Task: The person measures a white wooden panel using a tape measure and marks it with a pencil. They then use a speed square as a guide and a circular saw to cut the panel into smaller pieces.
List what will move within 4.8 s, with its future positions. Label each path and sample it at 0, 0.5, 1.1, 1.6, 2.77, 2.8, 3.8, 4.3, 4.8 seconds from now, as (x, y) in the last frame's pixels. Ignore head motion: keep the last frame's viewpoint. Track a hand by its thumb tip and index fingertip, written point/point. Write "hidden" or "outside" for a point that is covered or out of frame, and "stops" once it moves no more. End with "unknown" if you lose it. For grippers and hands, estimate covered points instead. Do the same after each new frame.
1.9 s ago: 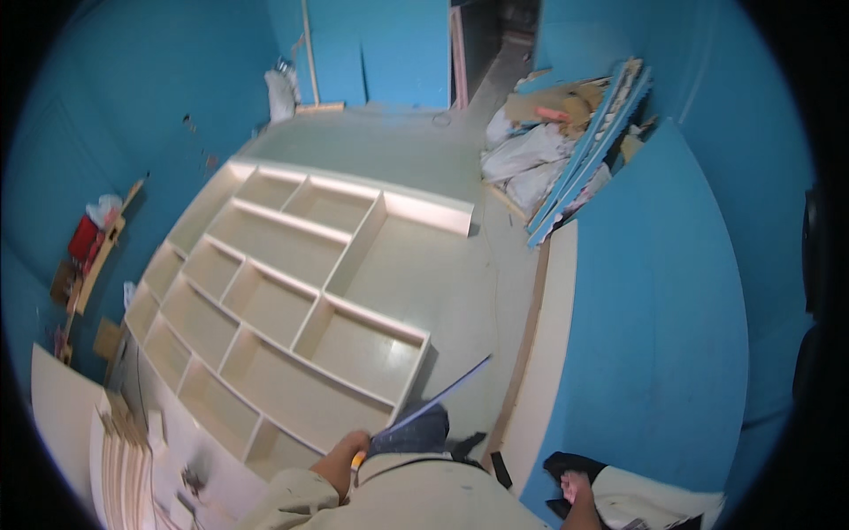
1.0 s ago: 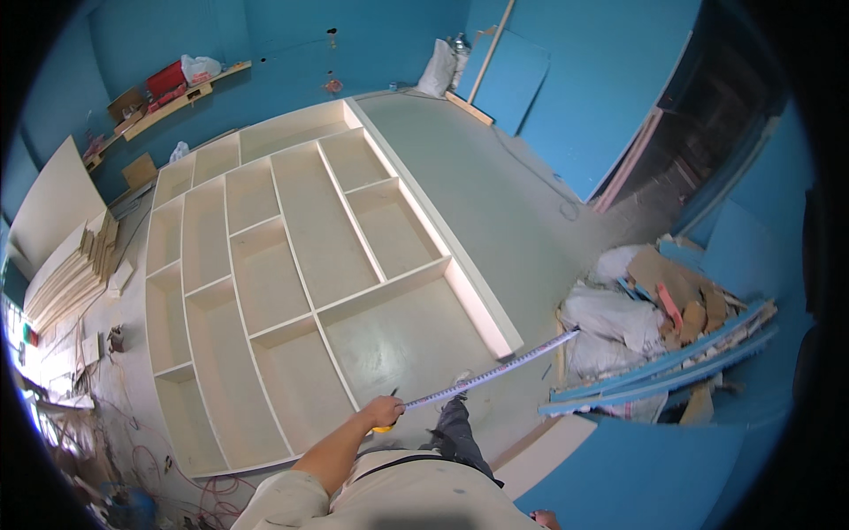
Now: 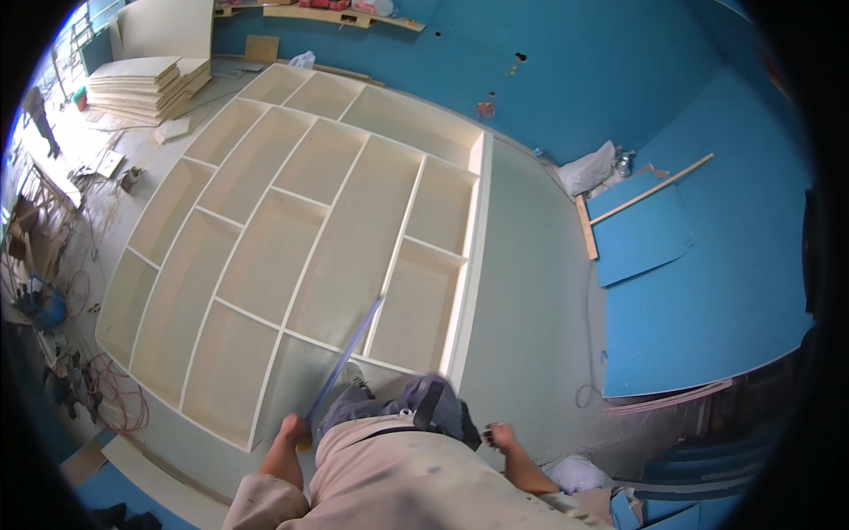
yellow tape measure: (304, 439) (373, 352) (459, 306) (445, 319) (425, 382) (425, 383) (460, 297) (461, 217) (458, 237)
left hand: (309, 436)/(304, 434) (351, 333)/(353, 331) (396, 306)/(393, 311) (427, 396)/(407, 401) (411, 400)/(397, 402) (411, 400)/(397, 402) (390, 391)/(378, 393) (331, 277)/(323, 271) (329, 217)/(325, 209)
right hand: (489, 423)/(485, 425) (407, 315)/(393, 314) (437, 301)/(442, 306) (436, 313)/(441, 317) (415, 378)/(421, 379) (414, 379)/(421, 381) (447, 290)/(452, 294) (453, 211)/(457, 214) (452, 235)/(458, 236)

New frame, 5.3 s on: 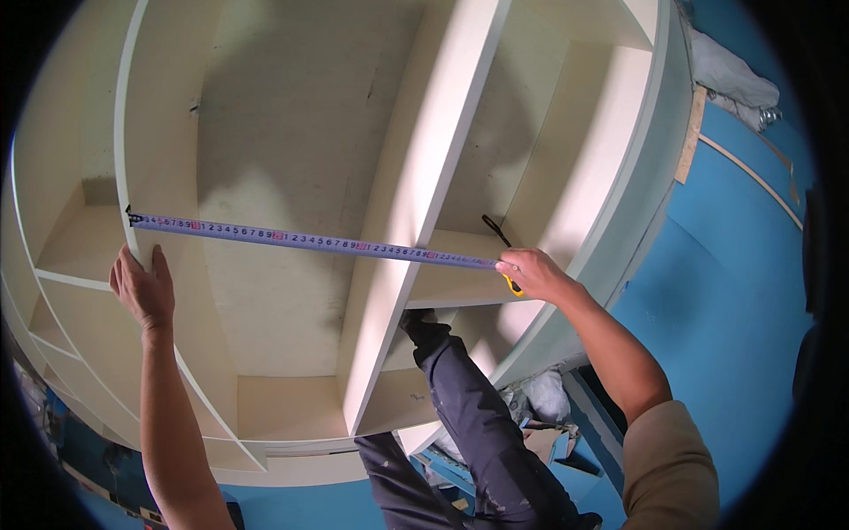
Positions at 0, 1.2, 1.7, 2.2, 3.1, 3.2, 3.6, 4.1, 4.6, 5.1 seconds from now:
yellow tape measure: (513, 281) (505, 464) outside outside (299, 501) (300, 510) (234, 523) (160, 512) (133, 504) (87, 472)
left hand: (152, 249)/(133, 243) (408, 462)/(402, 452) (374, 505)/(366, 496) (318, 529)/(309, 522) (272, 520)/(272, 518) (277, 519)/(277, 517) (249, 521)/(250, 519) (175, 506)/(175, 502) (113, 478)/(113, 474) (88, 464)/(87, 459)
right hand: (499, 266)/(512, 270) (483, 433)/(493, 421) (309, 522)/(315, 515) (287, 519)/(285, 512) (287, 483)/(286, 479) (288, 493)/(287, 489) (226, 510)/(228, 506) (151, 497)/(153, 493) (125, 489)/(128, 486) (81, 457)/(84, 454)

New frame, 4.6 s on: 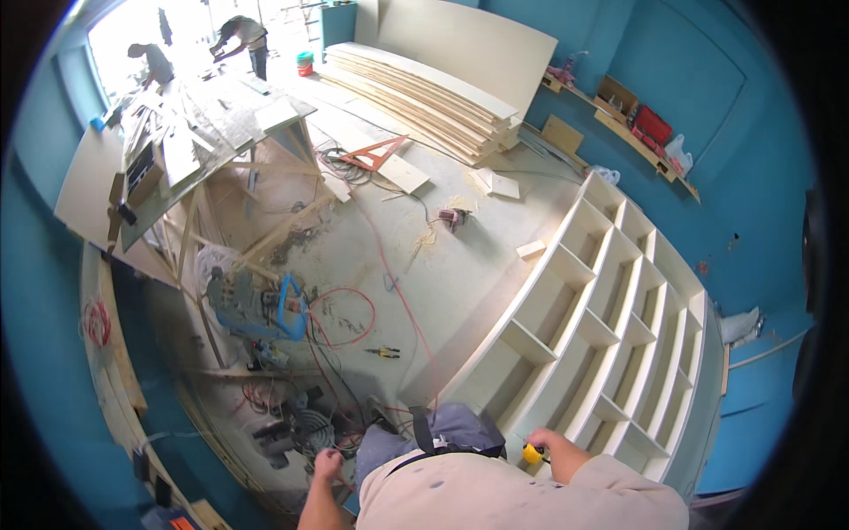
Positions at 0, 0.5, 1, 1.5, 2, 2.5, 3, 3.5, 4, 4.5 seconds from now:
yellow tape measure: (533, 453) (475, 389) (446, 255) (438, 263) (423, 205) (395, 184) (394, 178) (397, 201) (399, 216) (399, 216)
long white wooden panel: (390, 164) (390, 164) (390, 164) (390, 164) (390, 164) (390, 164) (390, 164) (390, 164) (396, 176) (405, 174)
left hand: (339, 456)/(337, 454) (314, 396)/(313, 395) (301, 247)/(301, 251) (330, 183)/(328, 187) (347, 154)/(345, 158) (353, 151)/(351, 155) (357, 149)/(355, 153) (375, 182)/(373, 187) (372, 180)/(371, 184) (384, 175)/(382, 178)
right hand: (524, 441)/(528, 441) (466, 380)/(472, 385) (442, 256)/(445, 263) (436, 264)/(441, 272) (422, 211)/(424, 220) (389, 189)/(386, 196) (386, 179)/(382, 183) (398, 219)/(399, 220) (413, 196)/(412, 204) (422, 193)/(422, 200)

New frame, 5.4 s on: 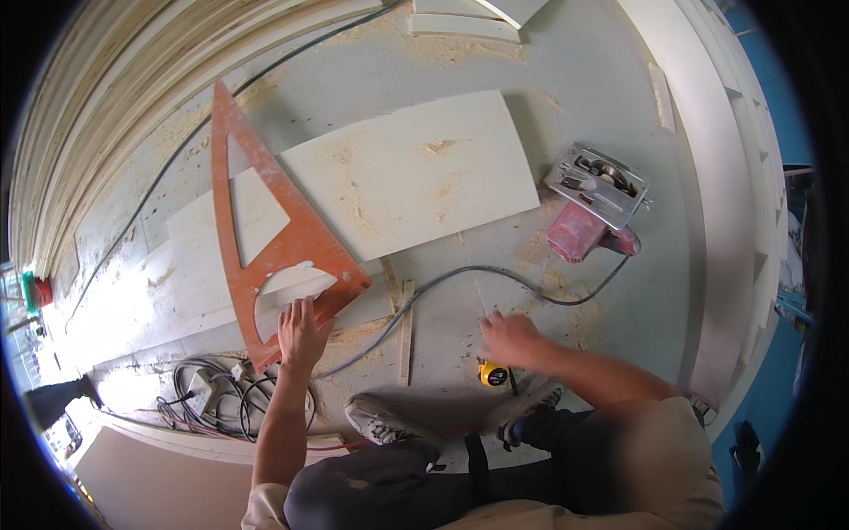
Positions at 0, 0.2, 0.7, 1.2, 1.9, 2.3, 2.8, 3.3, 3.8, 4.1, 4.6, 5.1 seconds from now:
yellow tape measure: (494, 374) (487, 373) (454, 344) (404, 322) (355, 330) (290, 294) (302, 308) stops
orange triangular speed square: (276, 249) (248, 240) (228, 231) stops
short pale pencil: hidden hidden hidden hidden hidden (517, 244) (506, 250) (372, 253) stops
left hand: (328, 323)/(309, 298) (275, 328)/(254, 303) (282, 307)/(247, 279) (332, 314)/(318, 292) (360, 337)/(358, 317) (297, 282)/(293, 287) (301, 272)/(294, 280) (308, 271)/(302, 280) stops
right hand: (482, 352)/(491, 327) (490, 387)/(492, 359) (461, 360)/(468, 330) (397, 341)/(397, 321) (438, 285)/(443, 289) (520, 201)/(522, 211) (490, 211)/(486, 229) (373, 243)/(377, 255) (365, 255)/(369, 259) stops

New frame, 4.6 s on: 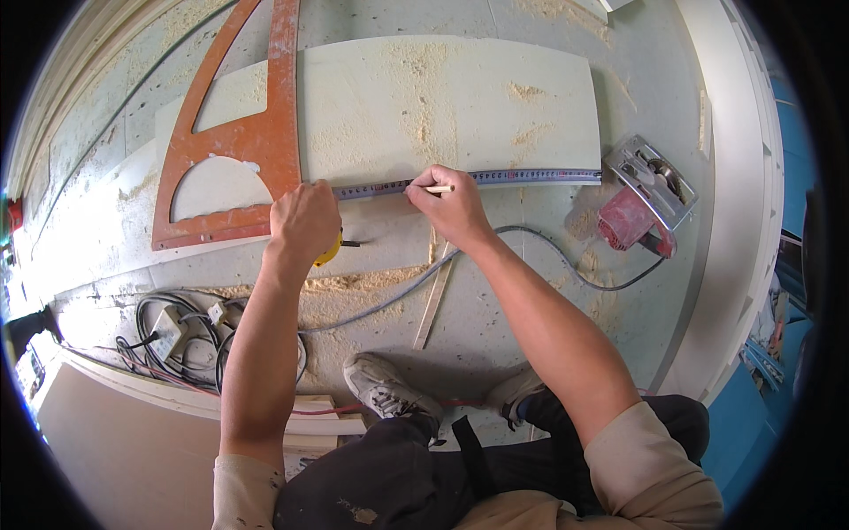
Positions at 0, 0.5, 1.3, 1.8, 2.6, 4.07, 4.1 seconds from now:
yellow tape measure: (328, 246) (328, 246) (387, 319) (418, 359) (466, 345) stops
long white wooden panel: (403, 113) (403, 113) (403, 113) (403, 113) (403, 113) (421, 135) (420, 136)
short pale pencil: (432, 189) (434, 190) (477, 308) (481, 305) (499, 316) stops
left hand: (326, 201)/(320, 209) (329, 200)/(321, 209) (421, 292)/(413, 302) (431, 330)/(419, 336) (343, 226)/(347, 171) (346, 90)/(318, 68) (347, 90)/(319, 68)
right hand: (412, 190)/(417, 192) (412, 192)/(418, 194) (488, 324)/(488, 323) (486, 323)/(492, 323) (639, 253)/(649, 243) (385, 218)/(378, 226) (386, 215)/(380, 224)

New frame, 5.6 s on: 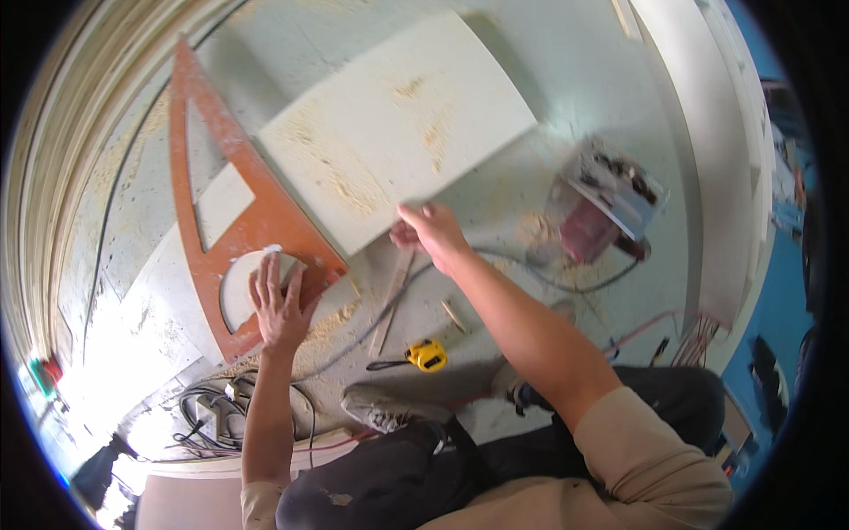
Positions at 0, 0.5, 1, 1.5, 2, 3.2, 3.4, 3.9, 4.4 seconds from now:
orange triangular speed square: (241, 228) (243, 246) (177, 328) (224, 273) (497, 60) (249, 238) (247, 227) (264, 213) (249, 213)
long white wooden panel: (342, 162) (314, 175) (321, 193) (325, 176) (341, 165) stops
left hand: (316, 298)/(298, 263) (337, 331)/(319, 298) (216, 323)/(199, 312) (215, 330)/(199, 317) (218, 329)/(207, 319) (300, 331)/(267, 300) (288, 322)/(258, 291) (301, 295)/(279, 254) (310, 299)/(279, 258)
right hand: (400, 208)/(401, 220) (350, 291)/(348, 287) (262, 401)/(221, 310) (404, 266)/(366, 274) (698, 111)/(628, 95) (347, 308)/(355, 316) (397, 312)/(401, 315) (632, 309)/(639, 316) (642, 256)/(631, 246)

